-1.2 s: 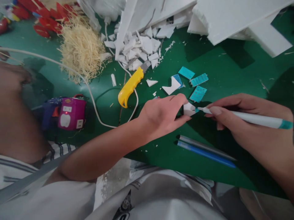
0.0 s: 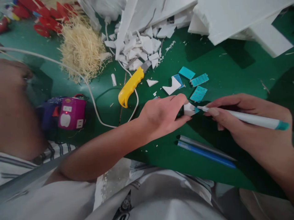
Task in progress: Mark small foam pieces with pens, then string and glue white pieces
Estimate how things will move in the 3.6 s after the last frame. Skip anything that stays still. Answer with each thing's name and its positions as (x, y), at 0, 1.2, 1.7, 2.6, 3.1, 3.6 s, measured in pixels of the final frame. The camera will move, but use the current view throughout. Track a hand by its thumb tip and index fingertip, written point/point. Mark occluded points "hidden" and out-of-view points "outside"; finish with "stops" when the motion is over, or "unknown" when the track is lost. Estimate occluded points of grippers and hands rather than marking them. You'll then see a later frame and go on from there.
right hand: (205, 105)/(209, 109) (205, 106)/(210, 116) (208, 105)/(209, 110) (205, 105)/(207, 111) (209, 109)/(209, 108) (214, 107)/(212, 114)

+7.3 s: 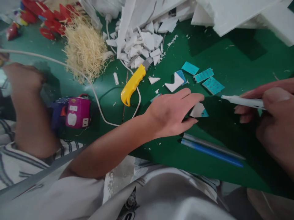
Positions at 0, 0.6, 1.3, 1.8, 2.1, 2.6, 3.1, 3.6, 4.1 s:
small pointed white and teal foam piece: (199, 111) (197, 104) stops
left hand: (191, 116)/(199, 101) (188, 110)/(188, 100) (189, 109)/(191, 99) stops

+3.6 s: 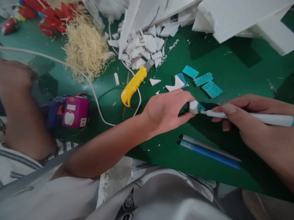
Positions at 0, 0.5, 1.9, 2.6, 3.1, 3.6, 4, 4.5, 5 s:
white marker with teal end: (249, 117) (250, 119) (246, 113) (250, 118) (250, 118) (249, 115) (246, 111) (247, 113) (248, 114)
right hand: (219, 103)/(214, 111) (222, 103)/(216, 113) (216, 101)/(213, 107) (215, 102)/(213, 112) (217, 101)/(214, 112) (213, 99)/(211, 109) (215, 99)/(212, 106) stops

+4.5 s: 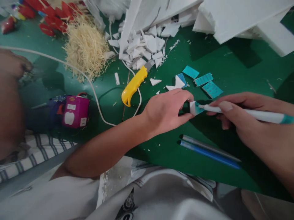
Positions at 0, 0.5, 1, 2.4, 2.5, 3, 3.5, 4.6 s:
white marker with teal end: (247, 113) (248, 114) (243, 112) (242, 113) (247, 114) (246, 114) (248, 116) (255, 111)
left hand: (188, 113)/(186, 106) (188, 113)/(186, 106) (189, 113)/(186, 107) (189, 113)/(186, 107) (189, 113)/(186, 107) (188, 113)/(186, 106) (187, 113)/(187, 105) (187, 115)/(188, 99)
right hand: (217, 98)/(213, 110) (216, 100)/(212, 112) (215, 99)/(211, 104) (212, 100)/(210, 108) (212, 101)/(209, 110) (215, 100)/(211, 112) (217, 101)/(211, 112) (229, 93)/(219, 104)

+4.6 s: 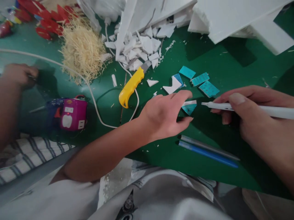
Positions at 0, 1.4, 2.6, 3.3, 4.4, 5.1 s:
white marker with teal end: (251, 109) (249, 112) (248, 112) (244, 110) (244, 114) (246, 111)
left hand: (185, 115)/(185, 99) (184, 115)/(183, 104) stops
right hand: (225, 93)/(215, 104) (218, 98)/(212, 105) (215, 97)/(211, 107) (216, 96)/(210, 105) (212, 100)/(207, 109) (214, 97)/(210, 105)

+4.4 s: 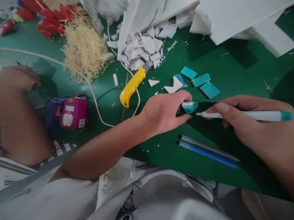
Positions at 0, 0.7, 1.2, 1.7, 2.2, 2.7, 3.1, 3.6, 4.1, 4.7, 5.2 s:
white marker with teal end: (244, 116) (247, 112) (250, 112) (249, 113) (246, 112) (243, 112) (246, 115) (239, 109) (241, 110) (238, 109) (237, 110)
left hand: (185, 115)/(184, 105) (186, 115)/(184, 104) (184, 114)/(180, 99) (183, 115)/(183, 100) (184, 114)/(182, 104) stops
right hand: (213, 101)/(208, 110) (214, 98)/(210, 106) (222, 97)/(214, 103) (219, 97)/(211, 105) (216, 99)/(211, 104) (214, 99)/(209, 106) (212, 98)/(211, 110) (211, 98)/(209, 103) (213, 97)/(209, 104) (209, 100)/(208, 104) (208, 101)/(207, 105)

